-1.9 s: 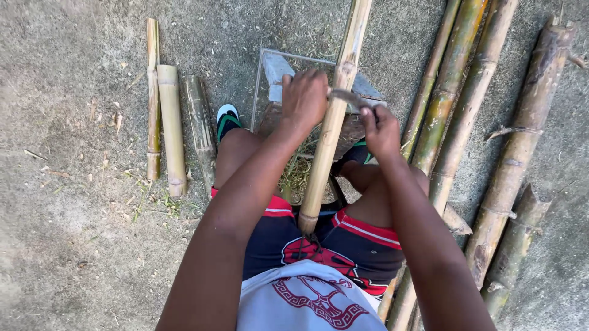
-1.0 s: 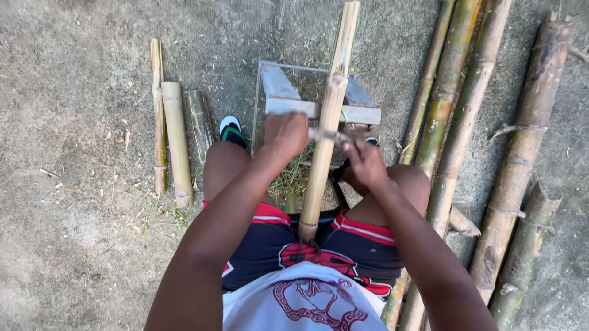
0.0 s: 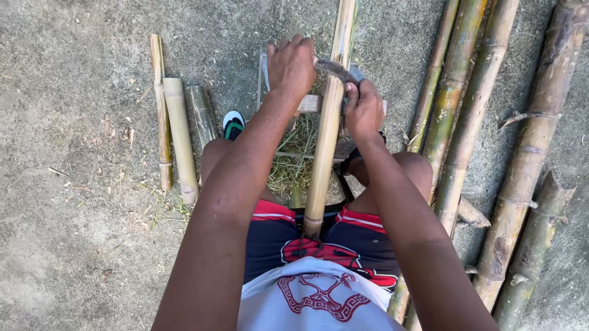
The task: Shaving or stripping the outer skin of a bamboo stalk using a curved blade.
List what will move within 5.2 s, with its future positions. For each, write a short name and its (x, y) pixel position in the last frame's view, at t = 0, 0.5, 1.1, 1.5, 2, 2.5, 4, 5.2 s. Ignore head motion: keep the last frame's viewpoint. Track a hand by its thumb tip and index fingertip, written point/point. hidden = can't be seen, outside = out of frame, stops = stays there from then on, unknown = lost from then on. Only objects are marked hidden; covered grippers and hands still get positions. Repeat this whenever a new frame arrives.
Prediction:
curved sickle blade: (341, 73) (331, 149) (342, 76) (334, 145) (344, 80) (338, 120) (383, 116) (345, 153)
left hand: (305, 60)/(308, 55) (299, 147)/(300, 149) (311, 66)/(308, 58) (303, 139)/(301, 142) (305, 71)/(308, 65) (303, 116)/(302, 116) (344, 178)/(314, 149) (316, 148)/(312, 151)
right hand: (350, 84)/(357, 95) (347, 150)/(357, 155) (351, 86)/(361, 95) (349, 150)/(357, 158) (355, 89)/(364, 96) (350, 125)/(353, 133) (389, 139)/(381, 150) (359, 156)/(363, 163)

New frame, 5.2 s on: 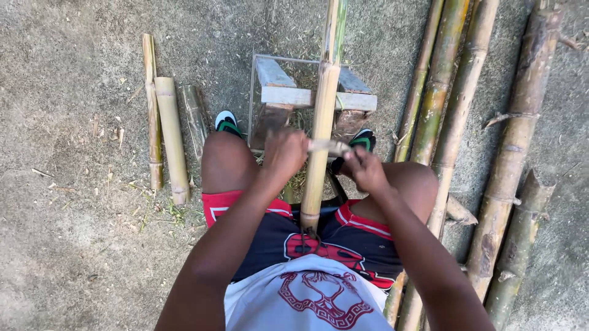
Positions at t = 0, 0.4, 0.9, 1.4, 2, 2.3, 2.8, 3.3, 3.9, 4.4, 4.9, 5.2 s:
curved sickle blade: (336, 147) (341, 91) (349, 2) outside (348, 42) (342, 36) (342, 60) (339, 76) (341, 57) (339, 104) (343, 72) (347, 1)
left hand: (307, 142)/(303, 145) (308, 95)/(307, 94) (317, 1)/outside outside (309, 42)/(309, 47) (310, 33)/(309, 35) (312, 59)/(309, 60) (304, 72)/(305, 75) (314, 51)/(309, 52) (304, 96)/(305, 100) (311, 70)/(310, 72) outside
right hand: (349, 150)/(354, 158) (355, 99)/(359, 107) (364, 10)/(371, 23) outside/(374, 10) (361, 48)/(370, 56) (356, 45)/(363, 58) (356, 73)/(365, 85) (354, 85)/(363, 94) (355, 70)/(365, 80) (351, 114)/(357, 123) (357, 82)/(360, 88) (357, 12)/(366, 28)

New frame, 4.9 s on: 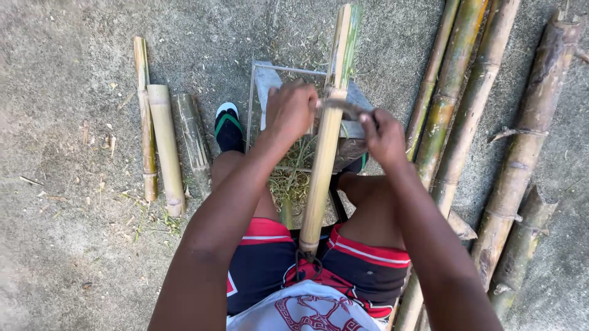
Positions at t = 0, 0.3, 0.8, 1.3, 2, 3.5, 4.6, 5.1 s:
curved sickle blade: (349, 107) (355, 29) (356, 54) (343, 110) (363, 12) (351, 83) (379, 54) (366, 15)
left hand: (314, 104)/(313, 106) (321, 27)/(319, 23) (319, 48)/(316, 49) (306, 103)/(308, 107) (327, 7)/(323, 4) (312, 80)/(311, 85) (333, 185)/(314, 153) (335, 8)/(332, 7)
right hand: (363, 117)/(365, 122) (366, 41)/(375, 58) (370, 61)/(376, 79) (358, 117)/(361, 126) (375, 21)/(384, 34) (367, 90)/(375, 102) (397, 76)/(392, 92) (384, 27)/(392, 42)

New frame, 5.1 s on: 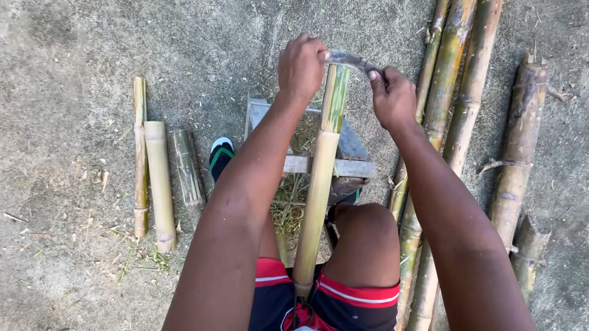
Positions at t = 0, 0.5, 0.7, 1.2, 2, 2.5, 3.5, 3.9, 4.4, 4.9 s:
curved sickle blade: (356, 62) (344, 108) (338, 138) (354, 64) (343, 122) (352, 80) (348, 125) (359, 62) (349, 113) (356, 92)
left hand: (327, 55)/(323, 53) (305, 99)/(303, 106) (300, 133)/(300, 138) (319, 62)/(316, 63) (306, 118)/(303, 120) (316, 76)/(314, 76) (313, 123)/(311, 127) (323, 55)/(322, 50) (310, 113)/(308, 119) (320, 88)/(317, 91)
right hand: (373, 72)/(381, 86) (360, 115)/(363, 127) (353, 148)/(364, 156) (370, 75)/(378, 85) (358, 131)/(366, 142) (368, 91)/(373, 98) (363, 136)/(367, 146) (371, 72)/(380, 84) (361, 120)/(370, 129) (371, 101)/(376, 113)

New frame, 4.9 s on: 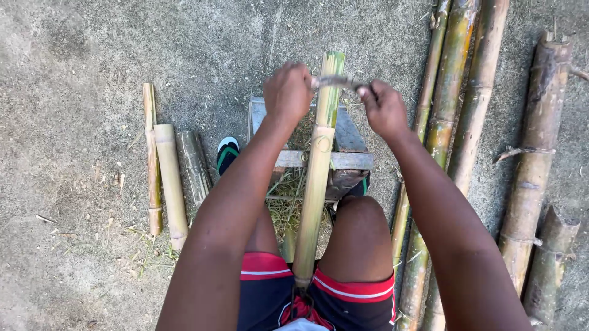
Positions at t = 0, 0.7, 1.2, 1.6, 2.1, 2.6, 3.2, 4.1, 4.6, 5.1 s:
curved sickle blade: (345, 83) (339, 122) (349, 59) (342, 76) (340, 98) (340, 67) (349, 141) (347, 52) (342, 111) (345, 88)
left hand: (308, 81)/(305, 84) (299, 117)/(298, 122) (313, 56)/(311, 61) (306, 74)/(301, 77) (302, 103)/(300, 106) (305, 68)/(301, 68) (304, 164)/(299, 146) (315, 47)/(315, 44) (307, 117)/(306, 120) (308, 87)/(308, 87)
right hand: (361, 90)/(367, 103) (356, 127)/(359, 136) (366, 68)/(371, 79) (360, 82)/(366, 98) (358, 102)/(364, 110) (355, 73)/(366, 85) (369, 156)/(372, 167) (358, 63)/(365, 75) (354, 116)/(361, 126) (360, 95)/(365, 105)

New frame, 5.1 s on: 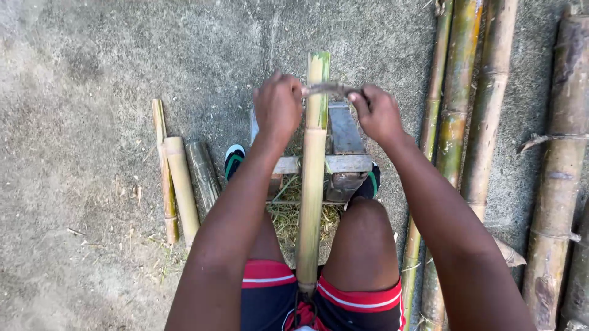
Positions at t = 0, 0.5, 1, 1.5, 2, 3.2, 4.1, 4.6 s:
curved sickle blade: (336, 89) (330, 74) (327, 143) (335, 75) (329, 142) (333, 75) (329, 139) (327, 87)
left hand: (298, 92)/(298, 92) (292, 75)/(289, 77) (291, 143)/(294, 147) (301, 70)/(297, 74) (293, 148)/(292, 152) (302, 82)/(296, 72) (296, 138)/(293, 142) (295, 89)/(292, 94)
right hand: (352, 95)/(359, 104) (343, 80)/(355, 90) (345, 147)/(348, 158) (349, 82)/(359, 90) (343, 145)/(352, 149) (351, 81)/(361, 91) (344, 143)/(358, 158) (341, 93)/(356, 100)

